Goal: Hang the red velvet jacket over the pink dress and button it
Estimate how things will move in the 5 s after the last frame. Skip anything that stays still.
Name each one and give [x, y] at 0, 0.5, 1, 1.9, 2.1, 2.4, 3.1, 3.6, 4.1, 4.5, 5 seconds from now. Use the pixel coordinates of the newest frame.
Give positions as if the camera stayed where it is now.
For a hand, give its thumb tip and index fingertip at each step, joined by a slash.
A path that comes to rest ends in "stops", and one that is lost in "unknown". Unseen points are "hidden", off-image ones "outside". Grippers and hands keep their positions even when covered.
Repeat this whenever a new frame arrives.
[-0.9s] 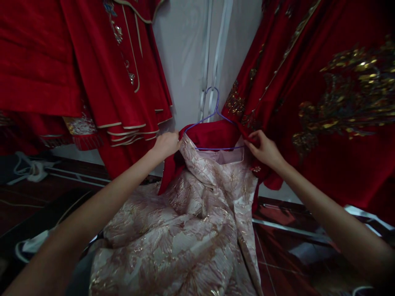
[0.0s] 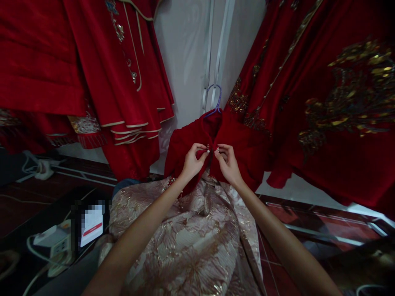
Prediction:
red velvet jacket: [214, 144] [214, 144] [215, 146] [216, 146] [216, 146] [218, 151] [224, 147] [226, 147] [220, 154] stops
left hand: [207, 152]/[206, 149] [210, 154]/[212, 152] [215, 155]/[213, 153] [214, 155]/[214, 156] [216, 154]/[216, 155] [215, 155]/[213, 156] [245, 183]/[243, 161] [260, 220]/[245, 219] [210, 171]/[208, 163] [213, 178]/[210, 170] [228, 167]/[222, 164]
right hand: [217, 152]/[219, 147] [216, 151]/[218, 146] [220, 152]/[219, 149] [218, 155]/[217, 148] [220, 155]/[218, 147] [229, 177]/[231, 171] [261, 147]/[260, 153] [259, 132]/[255, 141] [235, 159]/[234, 167] [221, 173]/[223, 170] [223, 170]/[225, 167]

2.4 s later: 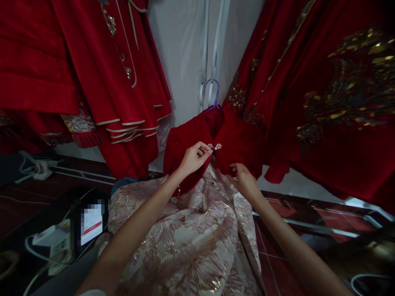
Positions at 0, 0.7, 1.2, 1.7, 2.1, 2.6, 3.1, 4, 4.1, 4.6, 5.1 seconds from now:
red velvet jacket: [216, 148] [222, 144] [224, 144] [218, 151] [216, 151] stops
left hand: [213, 152]/[211, 154] [243, 180]/[241, 157] [258, 217]/[243, 215] [208, 168]/[207, 160] [211, 175]/[209, 167] [226, 164]/[221, 161] [210, 164]/[210, 166] [192, 167]/[188, 161] [191, 166]/[187, 160] [190, 164]/[187, 158] [191, 165]/[190, 158]
right hand: [228, 174]/[230, 168] [259, 143]/[258, 149] [257, 127]/[253, 137] [233, 155]/[232, 164] [220, 170]/[222, 167] [222, 167]/[224, 164] [211, 174]/[216, 167] [201, 173]/[205, 169] [197, 171]/[200, 167] [195, 161]/[196, 160] [196, 161]/[196, 160]

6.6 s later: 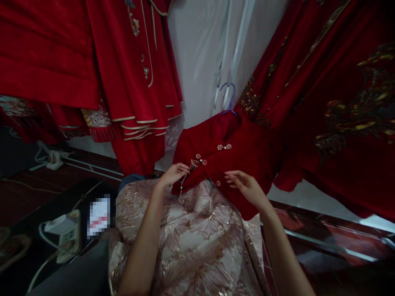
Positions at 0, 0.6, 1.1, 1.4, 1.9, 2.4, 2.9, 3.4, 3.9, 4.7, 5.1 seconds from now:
left hand: [187, 172]/[189, 168] [181, 175]/[177, 166] [191, 184]/[190, 174] [194, 190]/[191, 183] [194, 188]/[191, 178] [198, 188]/[199, 184] [201, 185]/[201, 183] [199, 185]/[200, 184] [193, 181]/[194, 178] [203, 186]/[202, 182] [203, 186]/[201, 183]
right hand: [231, 177]/[225, 175] [218, 184]/[218, 180] [217, 190]/[221, 188] [218, 191]/[222, 189] [209, 184]/[210, 183] [204, 183]/[204, 180] [205, 183]/[204, 180] [204, 184]/[204, 181] [227, 173]/[226, 170] [210, 187]/[209, 182] [207, 189]/[209, 184]

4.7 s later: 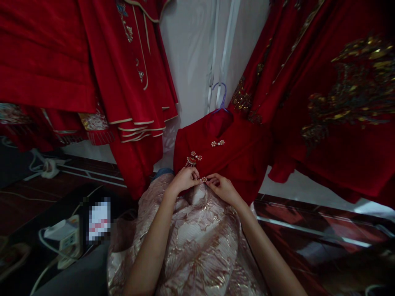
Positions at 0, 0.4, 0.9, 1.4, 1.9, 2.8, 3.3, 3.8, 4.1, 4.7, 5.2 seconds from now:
red velvet jacket: [221, 152] [221, 152] [221, 152] [220, 152] [223, 152] [226, 152] [221, 131] [221, 131] [222, 135] [181, 168] [181, 168]
pink brocade dress: [194, 236] [194, 236] [194, 236] [194, 236] [194, 236] [194, 236] [194, 236] [194, 236] [203, 218] [204, 218] [201, 226]
left hand: [201, 182]/[199, 179] [201, 182]/[199, 179] [198, 162]/[199, 162] [196, 158]/[198, 158] [208, 155]/[208, 161] [219, 143]/[216, 143] unknown
right hand: [208, 183]/[206, 178] [205, 185]/[206, 180] [214, 186]/[214, 187] [214, 188]/[213, 189] [222, 190]/[220, 190] [235, 142]/[230, 138] [243, 127]/[254, 123] [249, 120]/[254, 127] [257, 122]/[259, 135] [272, 126]/[270, 127] [258, 151]/[257, 154]

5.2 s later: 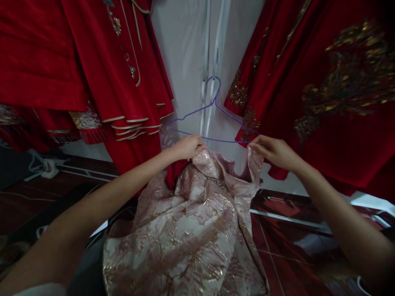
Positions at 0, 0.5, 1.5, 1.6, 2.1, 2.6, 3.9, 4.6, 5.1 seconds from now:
red velvet jacket: [177, 169] [177, 169] [177, 169] [177, 169] [177, 169] [177, 169] [179, 141] [184, 144] [188, 139]
pink brocade dress: [197, 222] [202, 220] [201, 215] [200, 216] [199, 216] [200, 214] [203, 218] [195, 234] [195, 234]
purple wire hanger: [214, 119] [214, 119] [214, 119] [214, 119] [217, 116] [218, 117] [217, 118] [214, 102] [214, 102]
left hand: [205, 149]/[202, 152] [214, 154]/[213, 155] [186, 132]/[187, 135] [174, 135]/[175, 139] [174, 133]/[175, 136] [175, 130]/[177, 129] [195, 98]/[192, 107] [199, 106]/[196, 117] [199, 100]/[202, 109]
right hand: [251, 147]/[251, 150] [288, 132]/[286, 131] [257, 113]/[255, 115] [256, 113]/[255, 115] [255, 115]/[255, 115] [254, 116]/[255, 119] [251, 118]/[257, 124] [216, 133]/[212, 137] [212, 128]/[207, 137]

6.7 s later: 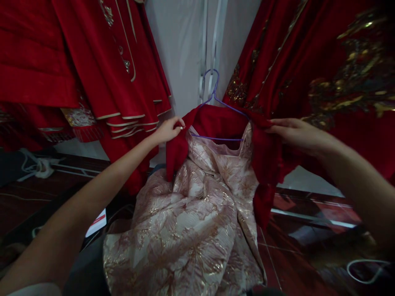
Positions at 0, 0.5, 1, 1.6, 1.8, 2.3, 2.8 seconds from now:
red velvet jacket: [219, 130] [214, 136] [213, 139] stops
left hand: [179, 128]/[183, 124] [197, 147]/[201, 142] [207, 146]/[208, 139] [214, 147]/[214, 144] [218, 143]/[214, 144] [215, 145]/[215, 145] [215, 141]/[217, 145]
right hand: [264, 128]/[264, 125] [210, 144]/[210, 138] [216, 144]/[219, 137] [218, 139]/[220, 137] [219, 140]/[220, 138] [217, 142]/[218, 137] [217, 164]/[222, 143]

